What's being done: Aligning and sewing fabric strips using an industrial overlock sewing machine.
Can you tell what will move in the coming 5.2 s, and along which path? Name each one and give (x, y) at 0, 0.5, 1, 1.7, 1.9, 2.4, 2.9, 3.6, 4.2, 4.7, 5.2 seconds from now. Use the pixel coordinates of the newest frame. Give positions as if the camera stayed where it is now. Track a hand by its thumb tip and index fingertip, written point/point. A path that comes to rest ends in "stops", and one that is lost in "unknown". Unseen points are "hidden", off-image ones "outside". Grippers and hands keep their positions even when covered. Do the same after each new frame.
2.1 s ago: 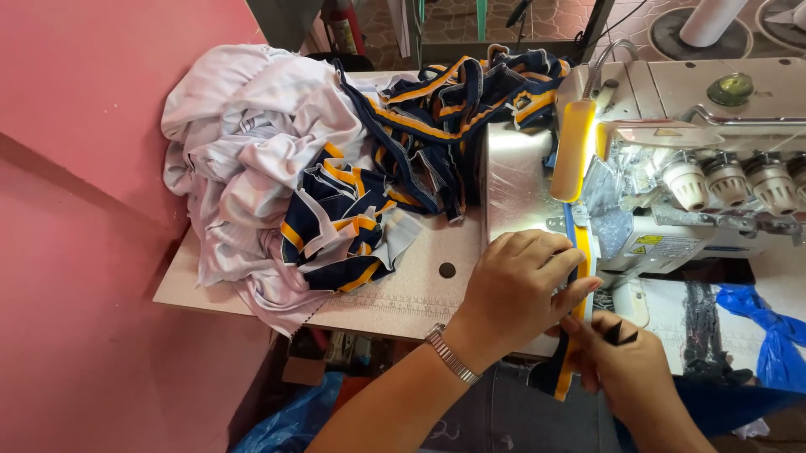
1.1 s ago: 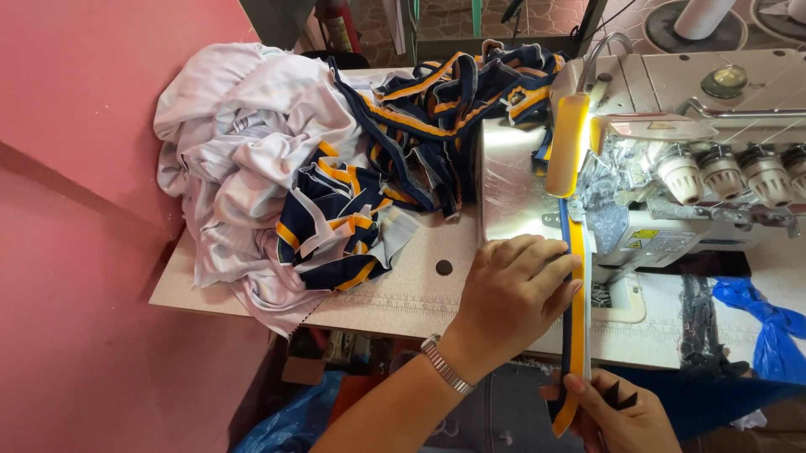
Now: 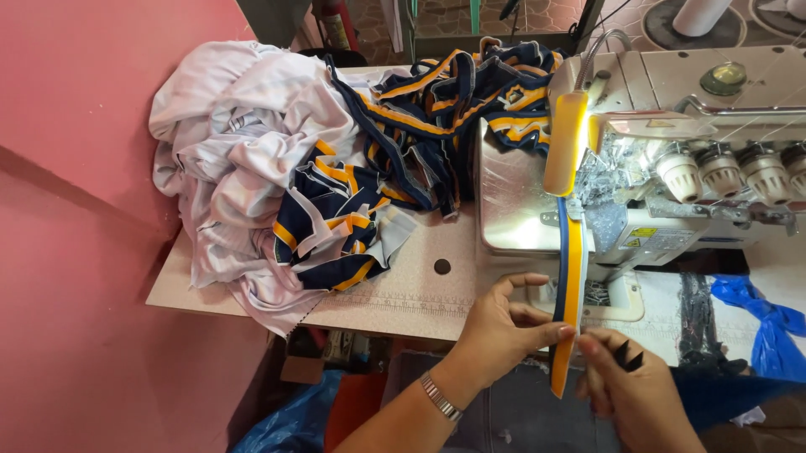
navy, yellow and white fabric strip: (570, 283) (575, 290) (576, 287) (576, 258) (575, 257) (573, 232) (560, 215) (513, 124) stops
navy, yellow and white fabric strip: hidden hidden hidden hidden hidden hidden hidden hidden (535, 372) (595, 394) (573, 398)
black thread snips: (626, 359) (623, 368) (620, 358) (616, 322) (616, 323) (619, 285) (623, 306) (649, 335) (642, 347) hidden hidden
left hand: (573, 329)/(548, 286) (572, 281)/(566, 245) (576, 269)/(570, 256) (573, 259)/(568, 250) (572, 261)/(568, 248) (565, 260)/(566, 257) (567, 248)/(562, 245) (366, 267)/(354, 238) (541, 372)/(554, 329) (463, 395)/(462, 388) (506, 389)/(505, 379)
right hand: (581, 335)/(568, 338) (570, 345)/(554, 356) (571, 336)/(562, 352) (569, 303)/(551, 319) (570, 303)/(552, 319) (574, 265)/(568, 284) (577, 285)/(562, 295) (604, 309)/(583, 319) (591, 340)/(581, 328) unknown

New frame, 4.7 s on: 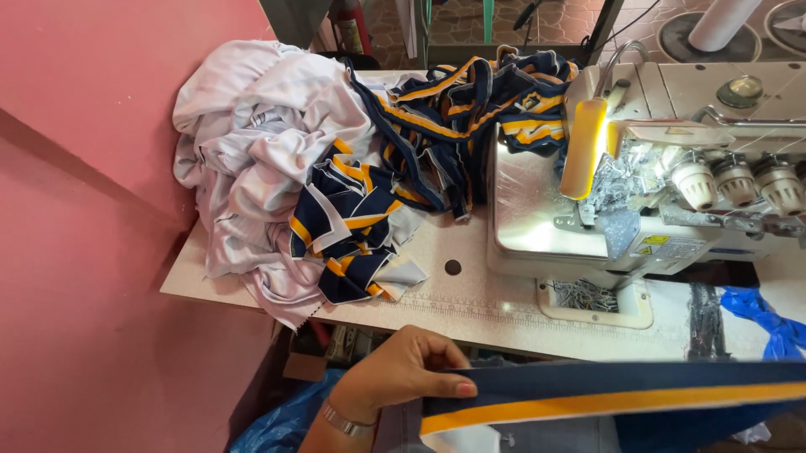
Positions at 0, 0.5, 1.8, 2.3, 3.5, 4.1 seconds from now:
navy, yellow and white fabric strip: (604, 393) (581, 398) (499, 331) (513, 374) (502, 295) (545, 290)
black thread snips: hidden hidden (609, 421) (618, 379) (561, 352) (593, 374)
left hand: (473, 390)/(471, 384) (516, 386)/(514, 377) (454, 277)/(462, 269) (548, 355)/(525, 345) (487, 243)/(478, 241) (551, 232)/(550, 211)

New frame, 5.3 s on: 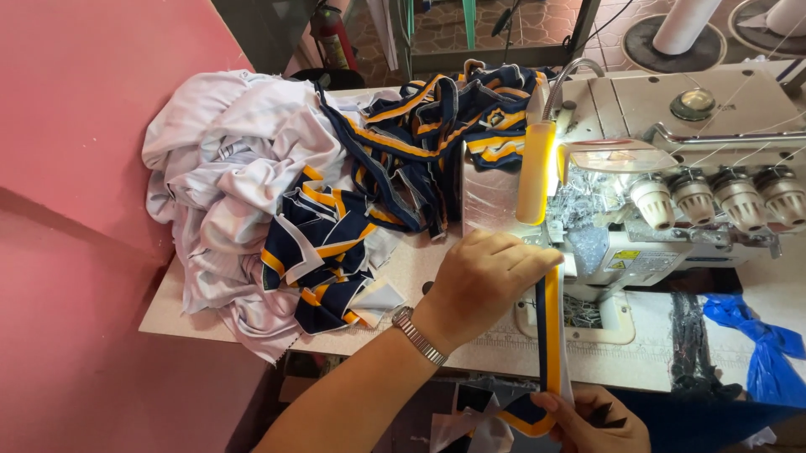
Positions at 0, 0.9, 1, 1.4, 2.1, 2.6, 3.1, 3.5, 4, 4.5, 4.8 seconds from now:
navy, yellow and white fabric strip: (552, 333) (559, 329) (559, 330) (558, 333) (562, 335) (563, 334) (561, 330) (553, 357) (561, 361) (570, 360) (557, 348)
black thread snips: (604, 416) (609, 411) (608, 412) (605, 419) (610, 411) (609, 402) (609, 392) outside outside outside outside
left hand: (550, 266)/(556, 258) (561, 264)/(545, 249) (563, 266)/(546, 248) (559, 269)/(554, 247) (567, 283)/(546, 272) (561, 292)/(550, 262) (560, 291)/(553, 264) (533, 413)/(521, 349) outside/(545, 386) (554, 315)/(548, 290) (553, 302)/(551, 290)
right hand: (533, 391)/(546, 400) (553, 376)/(547, 382) (552, 377)/(547, 383) (548, 385)/(543, 393) (555, 378)/(547, 385) (558, 369)/(555, 376) (555, 365)/(553, 366) outside (565, 434)/(546, 431) outside (547, 426)/(544, 443)

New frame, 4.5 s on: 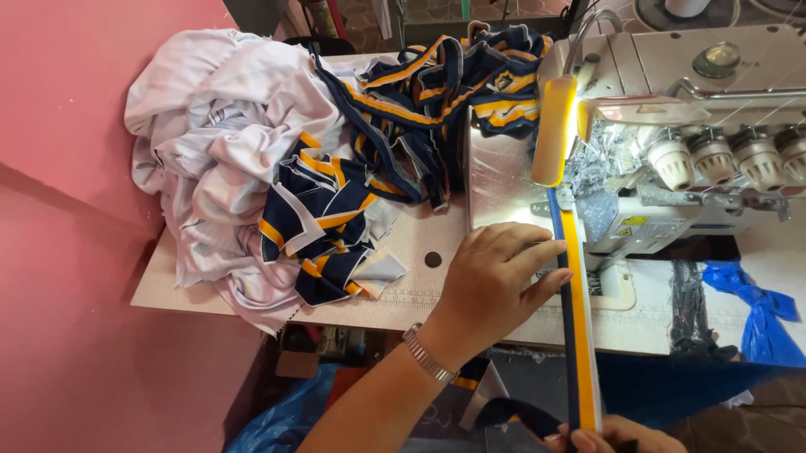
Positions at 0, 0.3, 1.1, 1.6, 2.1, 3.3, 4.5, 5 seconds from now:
navy, yellow and white fabric strip: (578, 321) (565, 310) (563, 286) (559, 306) (567, 287) (570, 274) (560, 306) (566, 299)
black thread snips: (626, 447) (604, 413) (600, 330) (596, 400) (606, 333) (610, 329) hidden (628, 379)
left hand: (568, 274)/(562, 250) (567, 262)/(565, 250) (559, 258)/(560, 244) (564, 264)/(562, 242) (563, 261)/(562, 242) (565, 264)/(564, 240) (521, 335)/(557, 347) (569, 397)/(553, 379)
right hand: (575, 439)/(563, 434) (551, 387)/(546, 403) (549, 323)/(548, 328) (538, 382)/(538, 394) (551, 317)/(559, 337) (558, 311)/(561, 329) unknown

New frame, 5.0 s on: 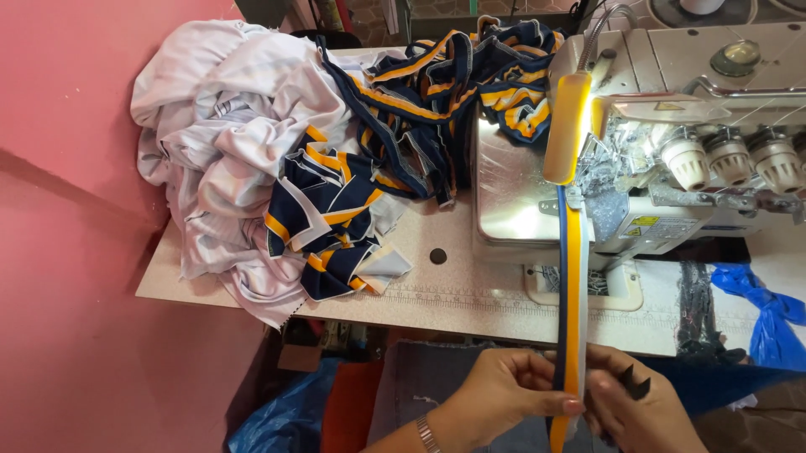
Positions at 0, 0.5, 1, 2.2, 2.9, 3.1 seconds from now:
navy, yellow and white fabric strip: (572, 302) (576, 305) (571, 295) (571, 267) (571, 225) (565, 212)
black thread snips: (632, 384) (626, 401) (612, 352) (609, 341) (613, 284) (612, 291)
left hand: (574, 401)/(557, 382) (573, 264)/(568, 240) (572, 256)/(567, 245) (572, 262)/(567, 241) (570, 255)/(564, 244) (572, 249)/(565, 227)
right hand: (593, 363)/(565, 358) (565, 377)/(555, 388) (562, 329)/(552, 350) (559, 319)/(548, 339) (574, 260)/(561, 283) (572, 260)/(557, 286)

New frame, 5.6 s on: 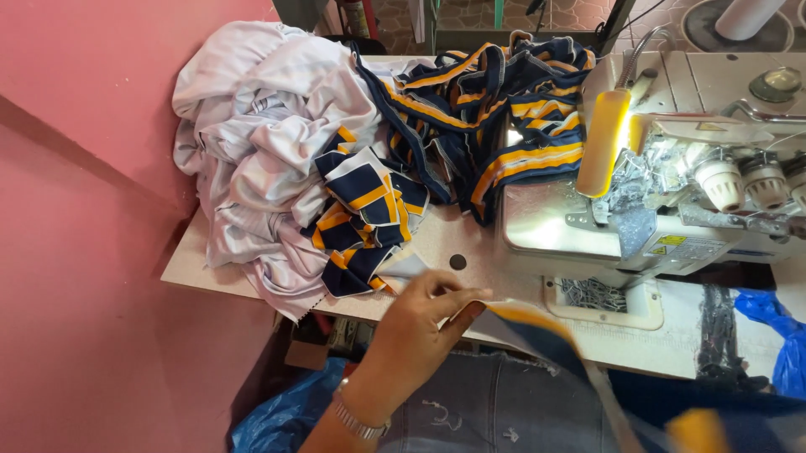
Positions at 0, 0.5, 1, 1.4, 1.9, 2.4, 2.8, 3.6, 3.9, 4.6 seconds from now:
navy, yellow and white fabric strip: (554, 340) (554, 375) (515, 380) (526, 392) (536, 359) (549, 336) (534, 319) (540, 312) (539, 311) (582, 300)
black thread snips: hidden (617, 393) (570, 361) (585, 356) (595, 366) (595, 364) (581, 364) (582, 341) (586, 354) (612, 348)
left hand: (482, 311)/(492, 288) (551, 386)/(523, 380) (560, 326)/(528, 336) (565, 341)/(566, 331) (577, 327)/(592, 308) (572, 320)/(587, 297) (541, 269)/(548, 243) (544, 275)/(556, 282) (547, 268)/(550, 258) (597, 240)/(591, 227)

